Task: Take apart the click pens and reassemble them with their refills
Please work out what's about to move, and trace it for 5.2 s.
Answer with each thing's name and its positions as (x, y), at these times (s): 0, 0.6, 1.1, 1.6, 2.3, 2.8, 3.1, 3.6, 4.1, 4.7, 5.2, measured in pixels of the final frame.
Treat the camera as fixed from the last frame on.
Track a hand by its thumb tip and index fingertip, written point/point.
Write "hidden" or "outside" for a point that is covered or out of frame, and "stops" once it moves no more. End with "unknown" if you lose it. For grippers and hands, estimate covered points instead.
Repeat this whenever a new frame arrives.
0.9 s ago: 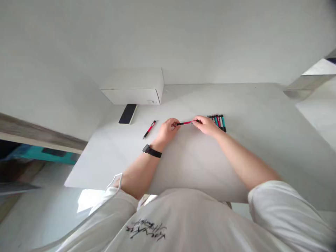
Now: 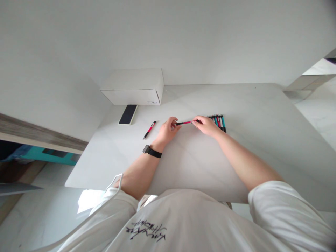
left hand: (179, 126)/(178, 122) (179, 126)/(179, 124) (179, 127)/(179, 125) (179, 127)/(180, 126) (180, 128)/(180, 127) (180, 128)/(180, 125) (180, 128)/(181, 126) (181, 129)/(180, 125) (181, 128)/(182, 126) (181, 128)/(182, 128) (180, 127)/(181, 129)

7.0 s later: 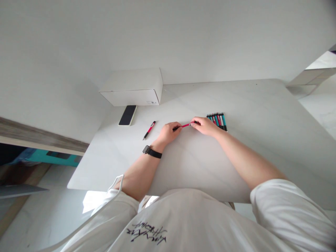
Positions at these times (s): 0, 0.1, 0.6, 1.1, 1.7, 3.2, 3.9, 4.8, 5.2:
red pen barrel with black clip: (190, 125) (190, 124) (195, 115) (197, 120) (196, 121) hidden (195, 130) stops
white pen refill: hidden hidden (183, 122) (180, 121) (181, 121) (182, 122) (185, 124) (190, 116) (195, 121)
left hand: (181, 129)/(182, 129) (181, 129)/(182, 129) (179, 127)/(180, 128) (178, 124)/(179, 126) (179, 125)/(179, 126) (179, 125)/(180, 127) (181, 127)/(183, 128) (179, 125)/(180, 125) (177, 124)/(178, 124)
right hand: (191, 124)/(192, 126) (191, 124)/(192, 125) (199, 112)/(199, 111) (199, 117)/(198, 118) (198, 117)/(198, 117) (189, 131)/(187, 131) (191, 125)/(189, 123) (201, 110)/(200, 113) (196, 108)/(198, 114)

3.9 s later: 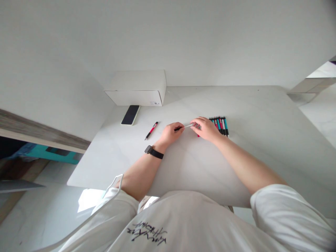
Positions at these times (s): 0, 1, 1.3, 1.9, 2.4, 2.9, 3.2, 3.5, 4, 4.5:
black pen grip section: (178, 128) (177, 126) (175, 125) (176, 124) (176, 125) (173, 123) (173, 123) (174, 125) (178, 125) (183, 120)
white pen refill: (187, 126) (193, 119) (197, 124) (190, 127) stops
metal pen tip cone: hidden hidden hidden hidden hidden hidden hidden hidden (174, 125) (178, 120)
left hand: (183, 129)/(184, 129) (181, 126)/(182, 127) (179, 125)/(180, 125) (180, 125)/(181, 125) (181, 125)/(181, 125) (178, 122)/(179, 122) (178, 121)/(180, 122) (179, 123)/(183, 123) (182, 127)/(181, 121) (178, 122)/(178, 121)
right hand: (193, 127)/(191, 125) (203, 113)/(203, 116) (199, 110)/(201, 117) (186, 120)/(191, 122) (183, 122)/(184, 124) (188, 120)/(187, 121) (188, 125)/(187, 127) (188, 126)/(187, 127) (183, 123)/(184, 127) (187, 118)/(188, 123)

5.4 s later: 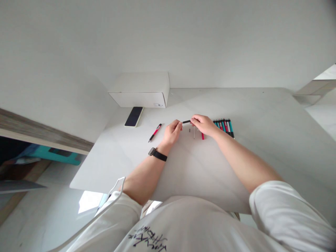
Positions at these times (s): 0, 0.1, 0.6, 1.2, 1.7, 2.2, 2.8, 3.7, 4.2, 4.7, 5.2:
black pen grip section: (186, 122) (186, 121) (188, 119) (188, 121) (188, 123) (185, 130) (186, 129) (187, 130) (183, 132) (186, 131) (186, 131)
metal pen tip cone: (181, 122) (181, 123) (179, 122) hidden hidden hidden hidden hidden (180, 130) stops
left hand: (181, 123)/(182, 130) (181, 123)/(181, 130) (178, 123)/(178, 131) (178, 130)/(177, 134) (177, 123)/(174, 131) (178, 129)/(176, 134) (179, 132)/(177, 136) (179, 130)/(176, 136) (173, 121)/(171, 130) (162, 115)/(166, 127) (166, 117)/(167, 127)
right hand: (191, 120)/(191, 124) (190, 121)/(190, 120) (192, 119)/(192, 119) (192, 119)/(191, 120) (191, 121)/(190, 120) (186, 126)/(187, 127) (187, 125)/(188, 126) (187, 126)/(188, 126) (184, 128)/(183, 129) (191, 116)/(192, 121) (199, 143)/(210, 148)

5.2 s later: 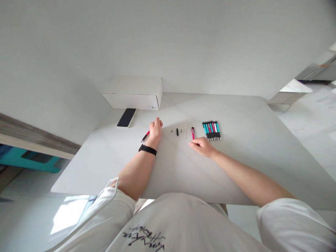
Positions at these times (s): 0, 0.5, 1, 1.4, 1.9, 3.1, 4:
metal pen tip cone: (172, 131) (172, 131) (172, 131) (172, 131) (168, 123) (178, 131) (178, 129)
right hand: (190, 143)/(200, 147) (189, 143)/(199, 147) (191, 143)/(194, 149) (184, 128)/(178, 128) (180, 127)/(177, 127) (187, 132)/(185, 131) (186, 132)/(186, 130)

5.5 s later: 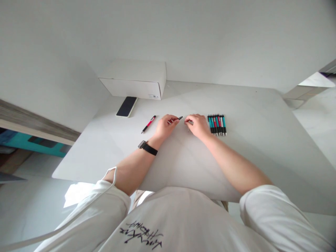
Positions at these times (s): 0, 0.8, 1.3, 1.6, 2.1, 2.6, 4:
white pen refill: (187, 126) (189, 124) (184, 127) (181, 131) (182, 130) (198, 112) (189, 117)
right hand: (186, 122)/(185, 122) (191, 120)/(188, 120) (188, 130)/(186, 131) (190, 133)/(186, 132) (189, 133)/(184, 133) (194, 117)/(192, 116) (194, 118)/(191, 114)

